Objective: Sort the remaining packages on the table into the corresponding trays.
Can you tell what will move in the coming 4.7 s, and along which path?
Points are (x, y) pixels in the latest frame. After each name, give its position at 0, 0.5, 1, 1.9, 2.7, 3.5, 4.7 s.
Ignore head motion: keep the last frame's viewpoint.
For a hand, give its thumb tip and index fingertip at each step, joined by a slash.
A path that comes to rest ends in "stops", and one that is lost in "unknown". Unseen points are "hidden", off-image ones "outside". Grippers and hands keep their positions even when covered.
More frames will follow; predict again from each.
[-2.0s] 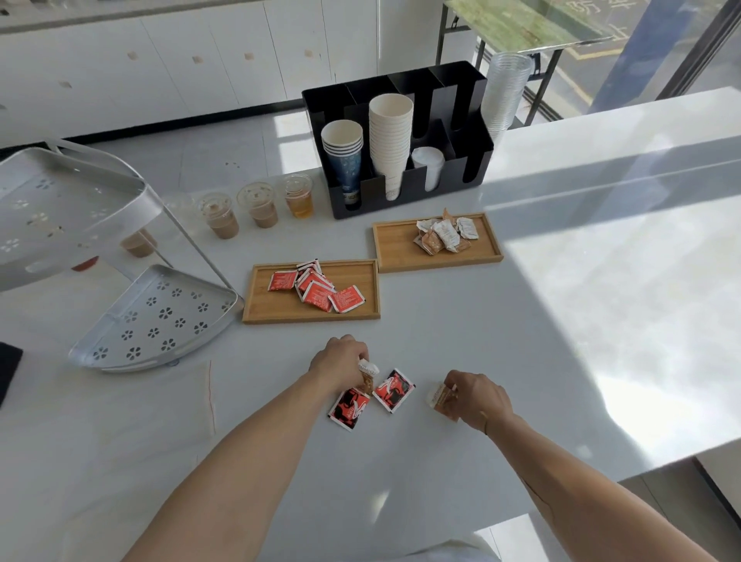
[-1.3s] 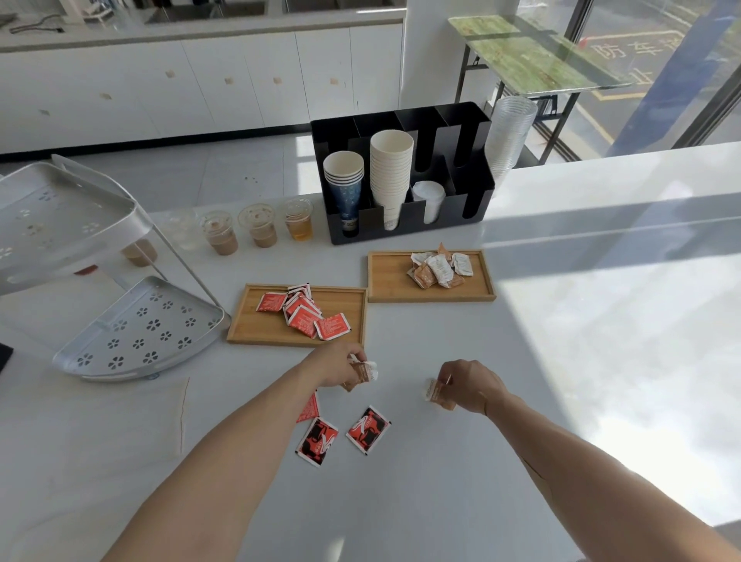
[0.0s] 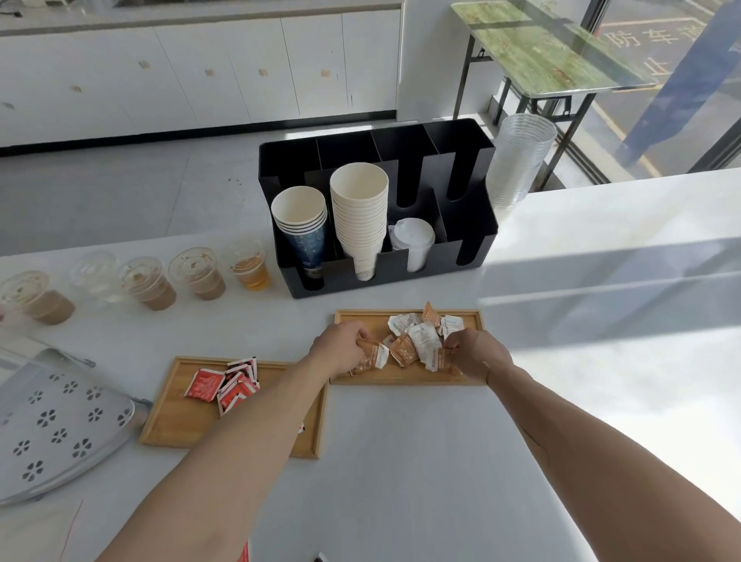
red tea sachet: (244, 553) (244, 553) (244, 553) (244, 553) (239, 543) outside outside
red and black sachet: outside outside outside outside outside outside (328, 550)
left hand: (355, 351)/(369, 339) (364, 345)/(366, 329) (343, 371)/(341, 354) outside/(183, 537) (229, 555)/(222, 512) outside/(233, 549) outside/(217, 554)
right hand: (456, 351)/(443, 344) (456, 345)/(455, 337) (440, 373)/(442, 352) (308, 541)/(316, 509) outside/(304, 555) outside/(321, 554) (322, 539)/(317, 515)

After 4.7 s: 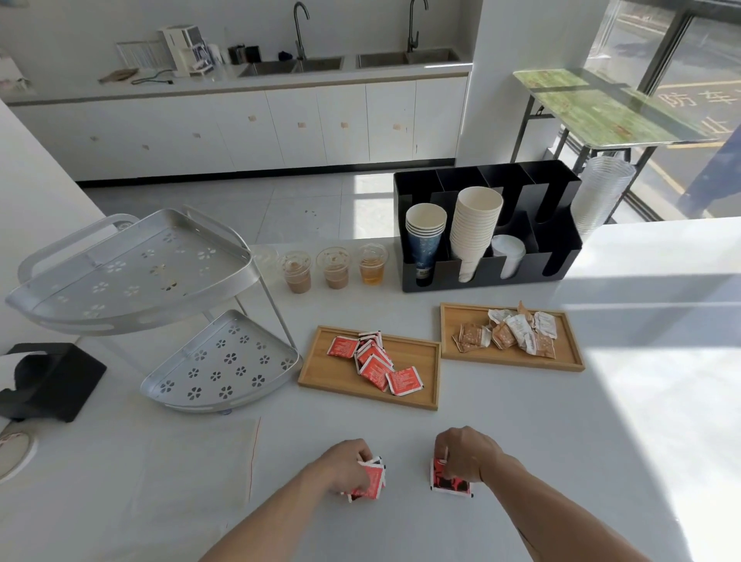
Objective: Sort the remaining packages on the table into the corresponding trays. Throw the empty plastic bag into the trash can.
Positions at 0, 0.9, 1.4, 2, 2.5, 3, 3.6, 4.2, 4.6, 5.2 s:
red tea sachet: (369, 480) (345, 370) (344, 367) stops
red and black sachet: (373, 475) (341, 368) (340, 366) hidden hidden hidden hidden hidden hidden hidden
red and black sachet: (450, 479) (412, 372) (407, 368) (415, 371) (415, 371) (415, 371) (415, 371) (415, 371) (415, 371) hidden
clear zip plastic bag: (197, 466) (197, 466) (197, 466) (197, 466) (197, 466) (197, 466) (197, 466) (220, 472) (225, 489) outside
left hand: (360, 478)/(368, 463) (339, 362)/(346, 355) (340, 360)/(333, 343) (324, 481)/(312, 465) outside outside (122, 556)/(139, 521) (120, 555)/(137, 548) outside outside
right hand: (448, 465)/(439, 452) (418, 360)/(408, 358) (406, 365)/(407, 360) (386, 438)/(393, 431) (314, 521)/(319, 511) (256, 513)/(264, 507) (222, 459)/(231, 429) (243, 440)/(235, 427) (234, 464)/(232, 459) outside

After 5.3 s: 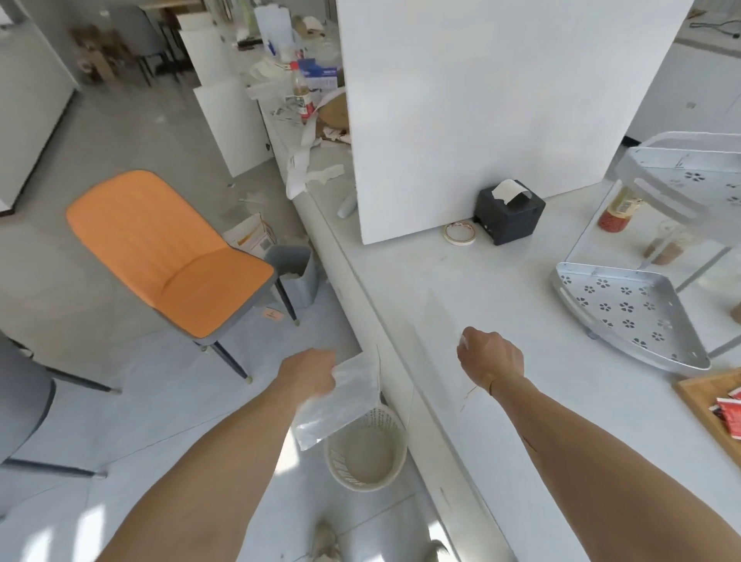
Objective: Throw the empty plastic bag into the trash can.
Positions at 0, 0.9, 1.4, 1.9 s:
clear zip plastic bag: (342, 400) (288, 414) (332, 435) (351, 449)
clear zip plastic bag: (446, 353) (361, 410) (370, 429) (374, 453)
left hand: (321, 373)/(326, 372) (278, 416)/(280, 415) (321, 438)/(323, 438) (345, 444)/(348, 440)
right hand: (477, 344)/(472, 354) (378, 416)/(376, 409) (381, 431)/(380, 420) (382, 443)/(384, 441)

